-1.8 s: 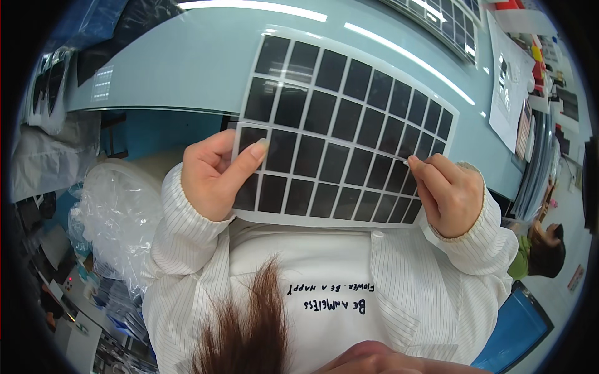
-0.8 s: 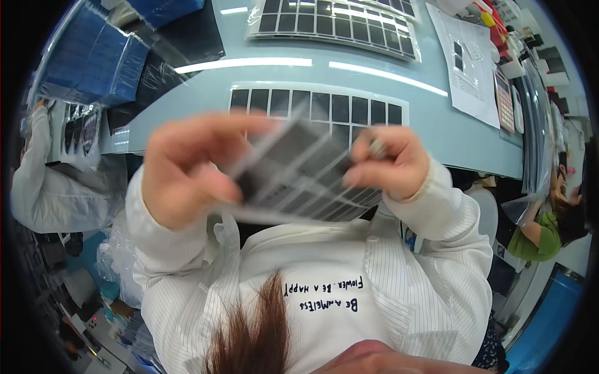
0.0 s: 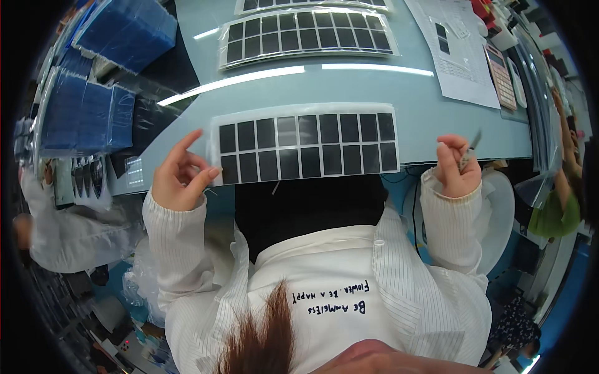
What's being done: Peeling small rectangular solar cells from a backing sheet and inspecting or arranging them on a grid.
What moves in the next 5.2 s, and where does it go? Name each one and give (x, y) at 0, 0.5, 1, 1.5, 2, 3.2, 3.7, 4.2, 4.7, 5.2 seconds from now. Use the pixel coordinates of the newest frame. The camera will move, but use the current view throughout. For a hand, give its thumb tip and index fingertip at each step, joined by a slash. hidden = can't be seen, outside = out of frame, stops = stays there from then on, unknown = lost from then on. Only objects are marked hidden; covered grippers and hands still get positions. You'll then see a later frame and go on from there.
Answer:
two-row strip of black cells: (305, 147) (306, 147) (313, 37) stops
full grid sheet of black cells: (312, 3) (312, 3) (312, 3) (312, 3) outside (317, 160) (311, 174) (300, 156) (301, 157) (308, 180)
white-handled craft knife: (468, 154) (371, 201) (377, 85) (370, 76) (379, 67) (435, 164) (314, 152) (257, 187) (242, 187) (322, 183)
left hand: (217, 177)/(205, 138) (245, 177)/(257, 157) (242, 70)/(248, 57) (297, 7)/outside (299, 6)/(297, 4) (245, 193)/(250, 199) (257, 203)/(262, 202) (267, 203)/(270, 204) (266, 204)/(271, 200) (264, 203)/(265, 209)
right hand: (441, 146)/(445, 133) (373, 176)/(374, 165) (373, 71)/(372, 54) (357, 72)/(362, 51) (357, 63)/(361, 48) (420, 171)/(435, 171) (329, 154)/(315, 145) (275, 188)/(262, 181) (273, 201)/(251, 184) (349, 195)/(331, 182)

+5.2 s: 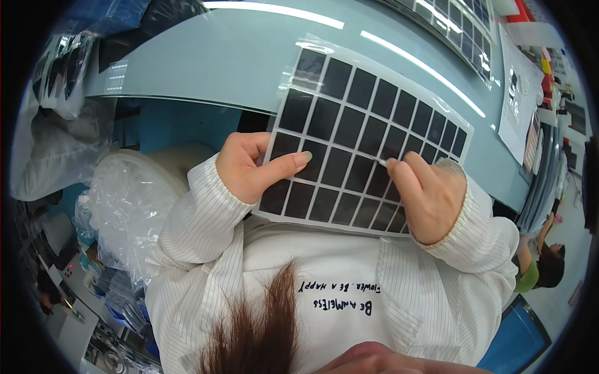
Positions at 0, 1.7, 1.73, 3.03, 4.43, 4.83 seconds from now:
full grid sheet of black cells: (360, 150) (393, 93) (393, 93) hidden hidden hidden
two-row strip of black cells: hidden (390, 143) (388, 142) (443, 18) stops
black cell sheet with two gaps: hidden hidden hidden outside hidden (433, 102)
white-handled craft knife: (383, 163) (425, 188) (421, 200) (460, 69) (502, 72) (494, 84)
left hand: (305, 160)/(297, 166) (331, 157)/(389, 127) (328, 147)/(389, 124) outside unknown
right hand: (408, 188)/(398, 167) (413, 191)/(415, 219) (411, 201)/(411, 219) (463, 73)/(465, 58) (497, 73)/(502, 64) (546, 126)/(538, 120)

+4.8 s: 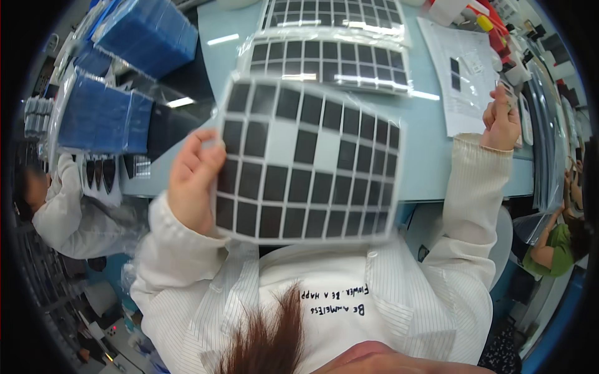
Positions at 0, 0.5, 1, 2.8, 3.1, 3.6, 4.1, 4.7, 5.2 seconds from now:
black cell sheet with two gaps: (309, 164) (312, 208) (316, 208) (318, 208) (319, 177) (319, 177) (319, 177) (325, 183) (329, 174)
two-row strip of black cells: hidden hidden hidden hidden (311, 241) (292, 270) (317, 72) (335, 62) (335, 62)
white-handled craft knife: (404, 96) (382, 131) (352, 174) (356, 214) (404, 214) (372, 210) (387, 151) (395, 105) (411, 114)
left hand: (220, 146)/(221, 130) (241, 219)/(248, 211) (258, 220)/(266, 217) (258, 221)/(262, 228) (248, 224)/(253, 227) (269, 276)/(273, 267) (173, 170)/(201, 159) (278, 215)/(277, 179) (280, 212)/(283, 175)
right hand: (501, 92)/(493, 92) (366, 182)/(360, 147) (362, 178)/(353, 157) (383, 220)/(373, 213) (424, 217)/(425, 219) (370, 272)/(362, 212) (413, 71)/(419, 90) (392, 107)/(396, 122) (408, 132)/(413, 113)

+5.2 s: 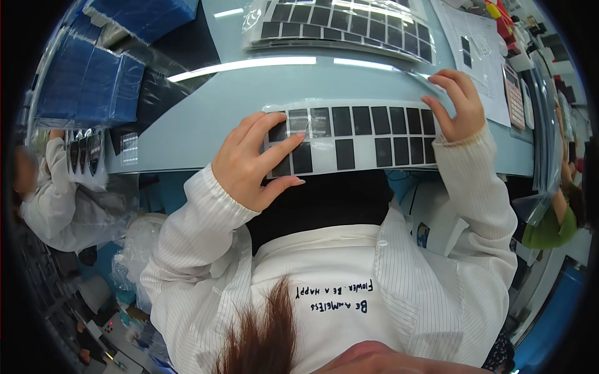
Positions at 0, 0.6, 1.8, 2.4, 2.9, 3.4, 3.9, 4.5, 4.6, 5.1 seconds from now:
black cell sheet with two gaps: (348, 138) (350, 140) (359, 137) (363, 134) (344, 146) stops
small white backing sheet with two cells: (468, 51) (468, 51) (468, 51) (468, 51) (468, 51) (467, 52) (354, 70) (334, 103) (335, 104) (346, 126)
small white printed label: hidden hidden (484, 45) (484, 45) (484, 45) (484, 45) (354, 37) (343, 64) (345, 65) (470, 57)
long clear protective film: hidden (316, 137) (350, 101) (353, 108) (368, 99) (357, 98) hidden hidden hidden hidden
left hand: (292, 181)/(299, 138) (294, 156)/(291, 145) (322, 118)/(336, 106) (321, 157)/(341, 116) (309, 127)/(319, 63) (274, 112)/(288, 69) (308, 135)/(312, 120) (324, 156)/(318, 134) (320, 153)/(315, 136) (321, 105)/(318, 85)
right hand: (426, 100)/(432, 82) (384, 179)/(380, 140) (393, 133)/(386, 107) (390, 152)/(388, 123) (472, 89)/(477, 70) (465, 67)/(470, 62) (400, 131)/(401, 118) (340, 154)/(342, 143) (339, 161)/(343, 146) (342, 163)/(340, 146)

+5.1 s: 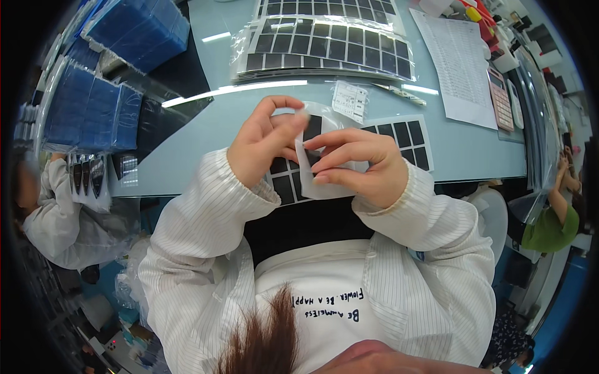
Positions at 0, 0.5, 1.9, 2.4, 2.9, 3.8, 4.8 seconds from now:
small white backing sheet with two cells: (326, 150) (300, 103) (243, 110) (211, 111) (210, 113) (216, 113) hidden
small clear protective film: hidden hidden (238, 83) (215, 111) (221, 104) (344, 48) (489, 207)
left hand: (302, 131)/(300, 112) (257, 93)/(251, 49) (214, 98)/(214, 84) (203, 107)/(206, 104) (186, 123)/(200, 101) (187, 120)/(194, 95) (242, 124)/(267, 108)
right hand: (325, 184)/(321, 169) (369, 130)/(367, 78) (251, 77)/(246, 67) (233, 115)/(228, 114) (252, 117)/(246, 121) (399, 47)/(397, 35) (501, 212)/(502, 209)

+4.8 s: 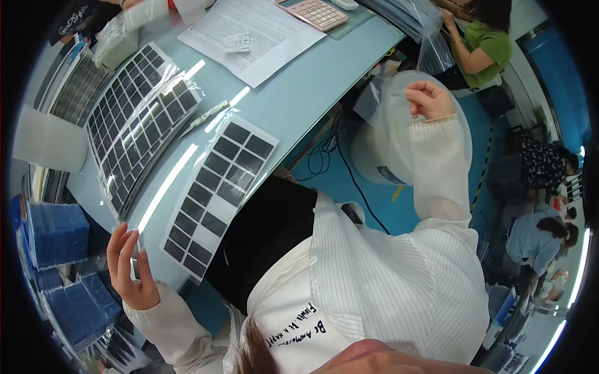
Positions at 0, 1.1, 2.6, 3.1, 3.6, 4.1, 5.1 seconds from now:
black cell sheet with two gaps: (215, 194) (221, 204) (221, 201) (220, 210) (227, 234) (212, 201) (214, 195)
long clear protective film: hidden (184, 237) (213, 150) (204, 160) (202, 201) (204, 173) (238, 147)
left hand: (137, 253)/(135, 235) (216, 279)/(187, 262) (210, 265)/(196, 251) (209, 268)/(189, 253) (208, 282)/(196, 264) (185, 251)/(175, 230) (193, 259)/(182, 240)
right hand: (407, 89)/(408, 85) (241, 240)/(201, 220) (209, 123)/(201, 119) (205, 139)/(188, 125) (223, 205)/(195, 183) (222, 166)/(203, 152) (248, 138)/(250, 117)

